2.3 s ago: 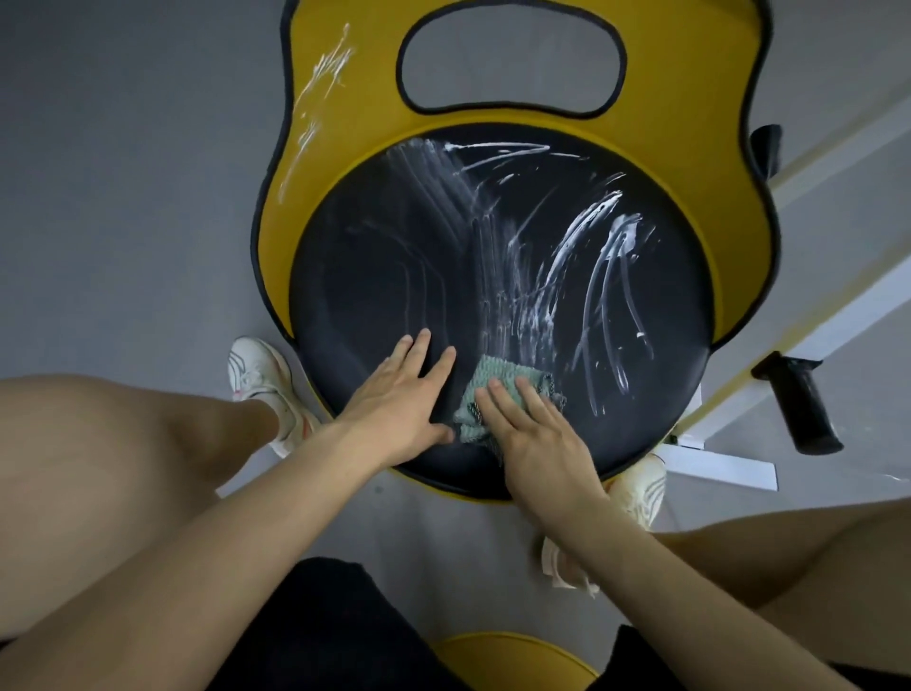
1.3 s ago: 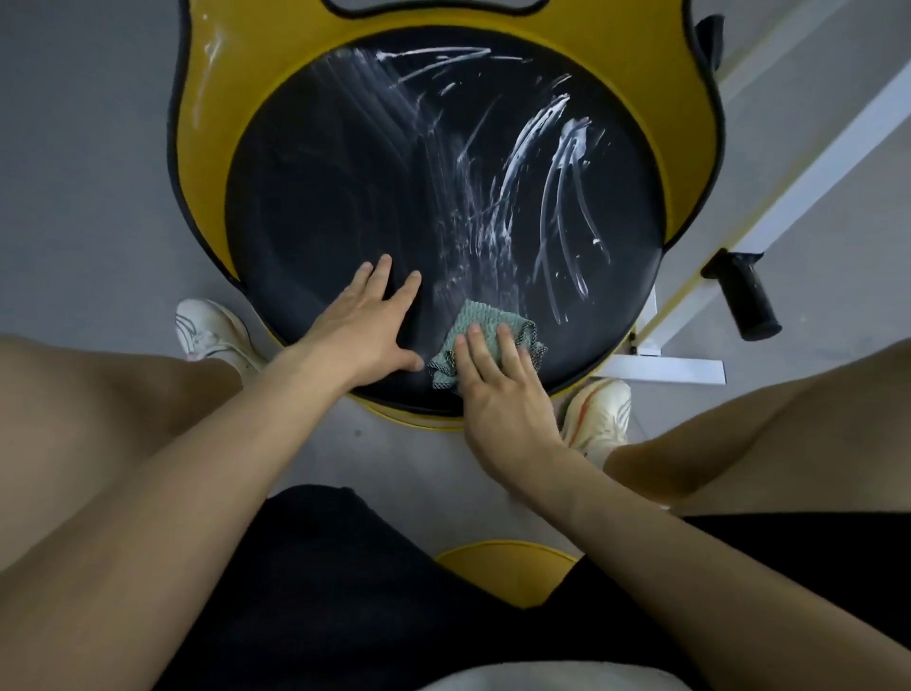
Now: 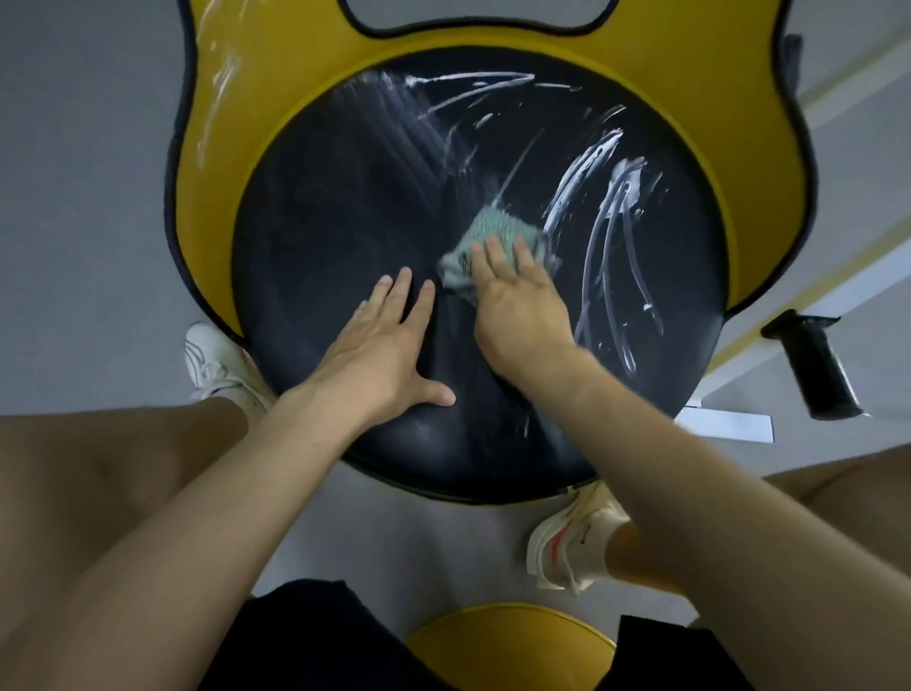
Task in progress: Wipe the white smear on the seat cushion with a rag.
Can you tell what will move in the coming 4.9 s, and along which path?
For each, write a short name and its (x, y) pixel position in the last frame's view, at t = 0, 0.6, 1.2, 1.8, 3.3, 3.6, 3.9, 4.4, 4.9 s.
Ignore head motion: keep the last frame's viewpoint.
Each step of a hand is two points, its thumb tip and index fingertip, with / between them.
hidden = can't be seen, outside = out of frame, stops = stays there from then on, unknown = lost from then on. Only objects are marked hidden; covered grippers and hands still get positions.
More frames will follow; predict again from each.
light green rag: (497, 252) (494, 274) (483, 324) (521, 335) (458, 160) (498, 267) (519, 261) (494, 172) (462, 188)
left hand: (458, 394)/(428, 270) (457, 390)/(426, 270) (453, 385)/(419, 271) (460, 376)/(440, 263) (428, 300)/(401, 207) (431, 298)/(406, 205) (469, 317)/(448, 223) (455, 305)/(426, 214) (431, 293)/(394, 207)
right hand: (487, 302)/(486, 240) (478, 330)/(479, 267) (466, 382)/(472, 313) (514, 394)/(509, 343) (452, 198)/(442, 145) (501, 314)/(493, 263) (504, 306)/(514, 244) (489, 207)/(477, 152) (462, 226)/(447, 172)

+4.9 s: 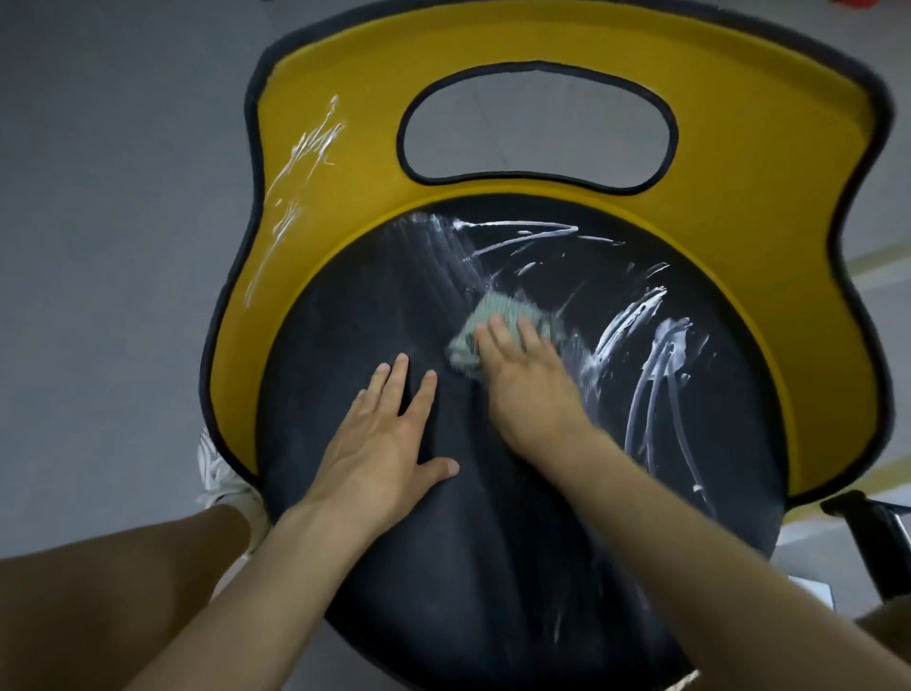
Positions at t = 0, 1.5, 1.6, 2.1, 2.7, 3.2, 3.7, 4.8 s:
light green rag: (501, 335) (496, 404) (493, 391) (478, 315) (442, 214) (398, 233) (490, 302) (405, 266)
left hand: (460, 447)/(430, 354) (434, 417)/(413, 318) (451, 410)/(434, 312) (448, 393)/(411, 292) (447, 394)/(406, 291) (448, 393)/(412, 290) (434, 357)/(384, 264) (407, 343)/(336, 266)
right hand: (498, 373)/(486, 317) (513, 496)/(481, 412) (509, 473)/(482, 389) (487, 385)/(465, 318) (435, 242)/(417, 203) (409, 253)/(378, 214) (497, 350)/(473, 304) (401, 304)/(382, 256)

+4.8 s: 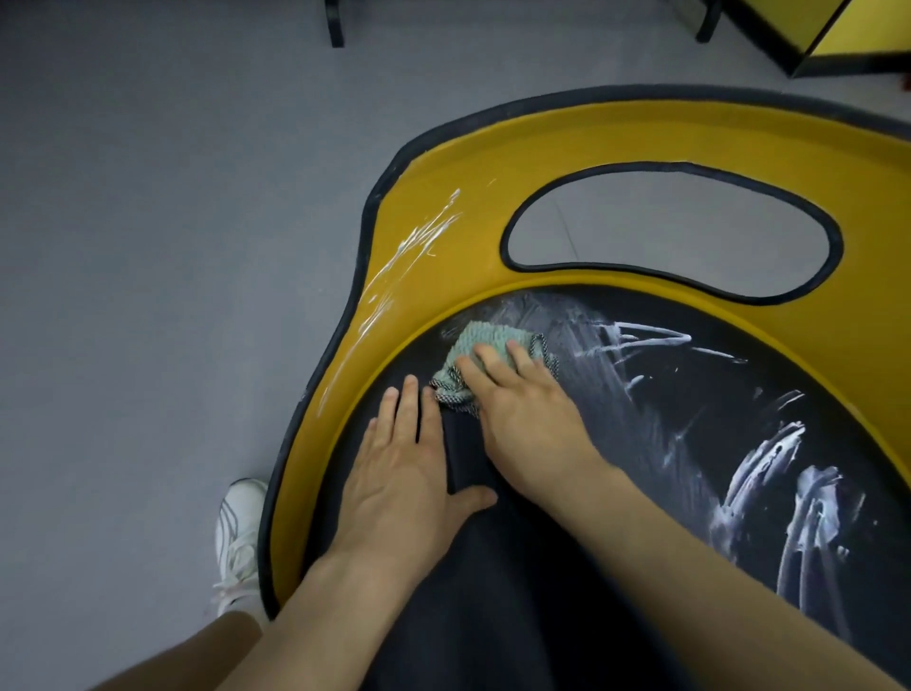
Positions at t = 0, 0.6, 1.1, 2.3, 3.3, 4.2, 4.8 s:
light green rag: (492, 368) (546, 395) (565, 421) (537, 393) (534, 433) (497, 350) (550, 371)
left hand: (497, 471)/(419, 366) (502, 470)/(438, 366) (512, 467)/(455, 364) (478, 463)/(450, 381) (476, 476)/(437, 383) (482, 467)/(431, 371) (513, 456)/(455, 356)
right hand: (485, 412)/(466, 353) (547, 450)/(536, 392) (565, 474)/(554, 416) (556, 366)/(572, 402) (503, 498)/(517, 439) (461, 405)/(476, 352) (510, 426)/(527, 368)

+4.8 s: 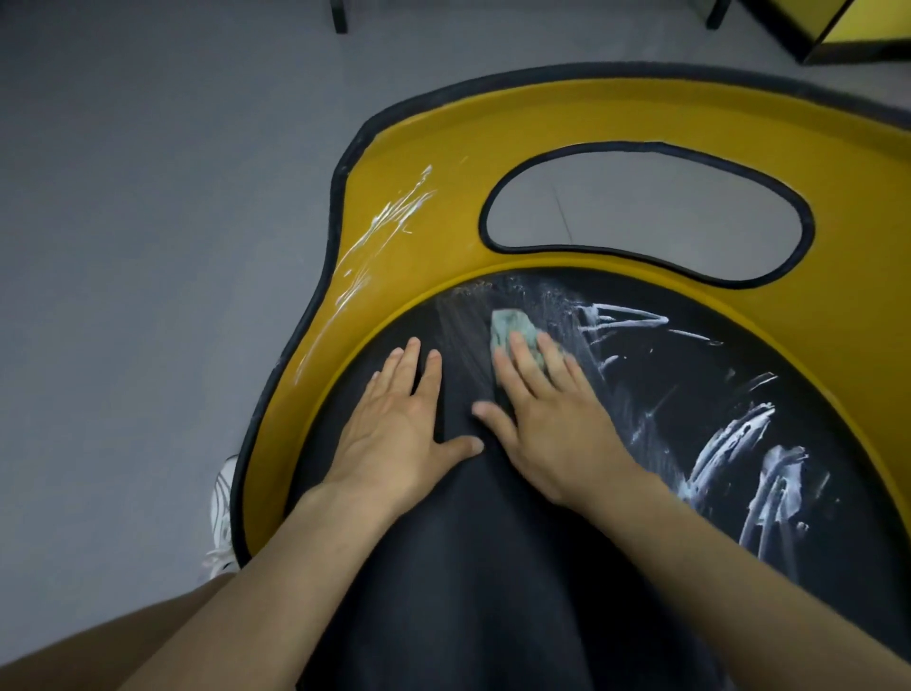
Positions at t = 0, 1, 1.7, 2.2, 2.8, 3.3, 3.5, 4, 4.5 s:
light green rag: (522, 348) (479, 283) (486, 355) (464, 298) (583, 333) (597, 305) (620, 396) (610, 396) (630, 384)
left hand: (484, 429)/(431, 332) (473, 424)/(423, 324) (474, 428)/(418, 326) (464, 438)/(413, 335) (542, 419)/(512, 327) (572, 419)/(541, 324) (576, 415)/(545, 318) (562, 423)/(531, 321) (575, 429)/(547, 326)
right hand: (480, 399)/(503, 347) (439, 315)/(455, 287) (478, 406)/(475, 366) (447, 338)/(451, 307) (571, 388)/(571, 350) (578, 343)/(578, 319) (594, 448)/(593, 405) (583, 458)/(579, 409) (611, 437)/(598, 394)

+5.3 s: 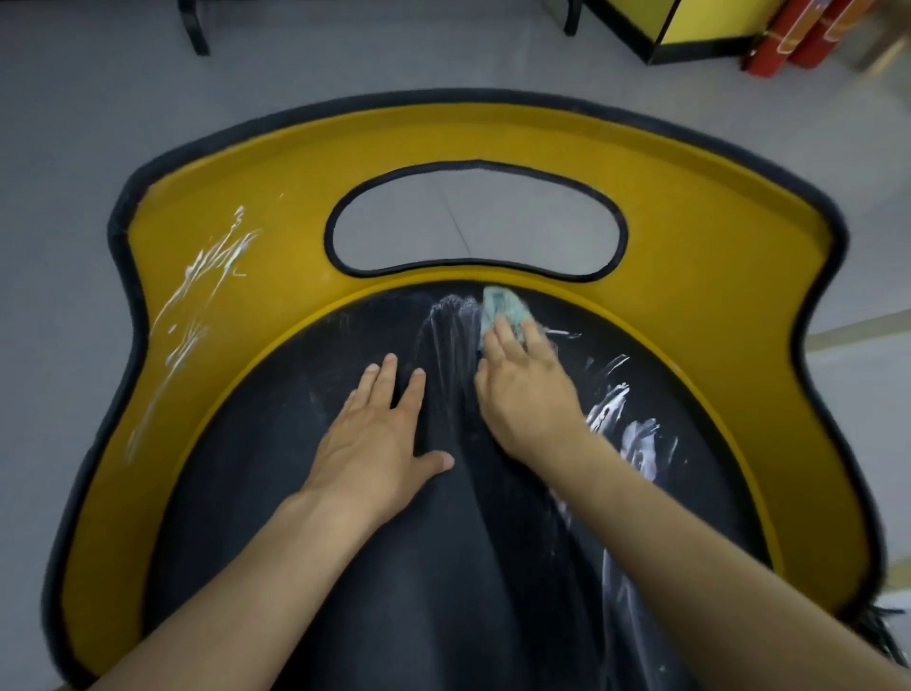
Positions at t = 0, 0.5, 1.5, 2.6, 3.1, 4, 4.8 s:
light green rag: (510, 321) (524, 331) (492, 297) (305, 452) (326, 451) (336, 416) (344, 436)
left hand: (456, 443)/(417, 350) (430, 466)/(406, 366) (345, 489)/(303, 383) (307, 496)/(261, 398) (288, 423)/(278, 410) (301, 420)/(287, 376) (274, 416)/(278, 364)
right hand: (486, 362)/(492, 343) (515, 376)/(518, 368) (440, 328)/(481, 298) (337, 493)/(299, 474) (341, 428)/(349, 432) (356, 421)/(360, 428) (346, 439)/(343, 388)

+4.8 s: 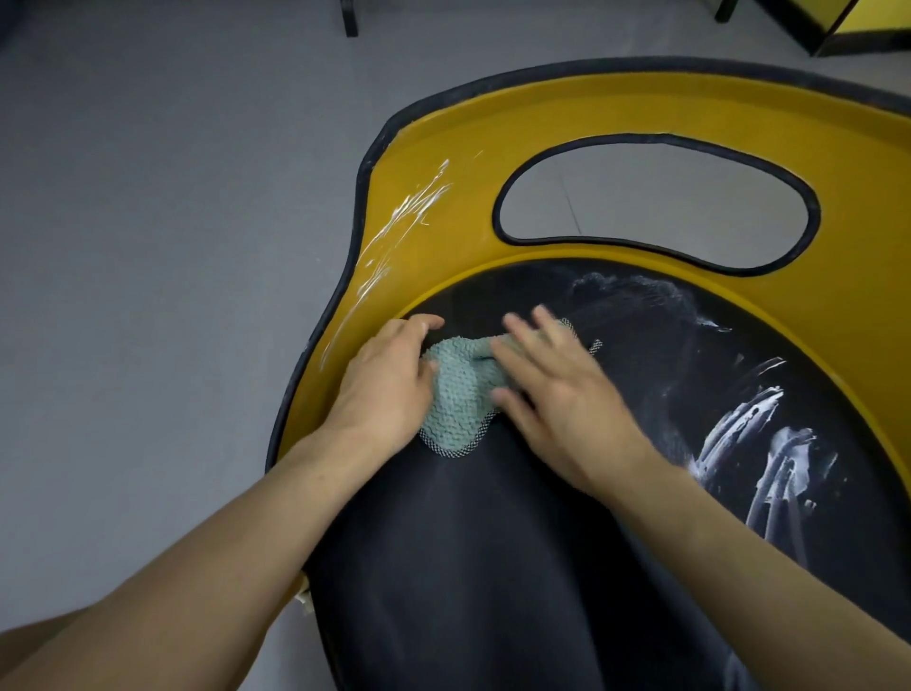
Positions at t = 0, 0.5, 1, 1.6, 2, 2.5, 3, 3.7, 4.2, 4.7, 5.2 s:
light green rag: (491, 385) (513, 377) (499, 412) (516, 344) (491, 421) (496, 400) (498, 369) (472, 307) (696, 300) (542, 292) (632, 351)
left hand: (432, 356)/(439, 310) (438, 405)/(416, 336) (445, 431)/(398, 337) (451, 445)/(392, 334) (443, 437)/(389, 328) (452, 442)/(392, 330) (460, 454)/(399, 334) (466, 458)/(403, 339) (511, 447)/(454, 328) (534, 424)/(480, 314) (578, 413)/(538, 312)
right hand: (498, 386)/(495, 341) (487, 409)/(497, 344) (446, 452)/(450, 382) (492, 354)/(481, 313) (459, 450)/(453, 399) (467, 428)/(465, 377) (524, 396)/(487, 342) (460, 333)/(461, 290) (689, 318)/(693, 287) (541, 318)/(536, 272) (633, 397)/(624, 358)

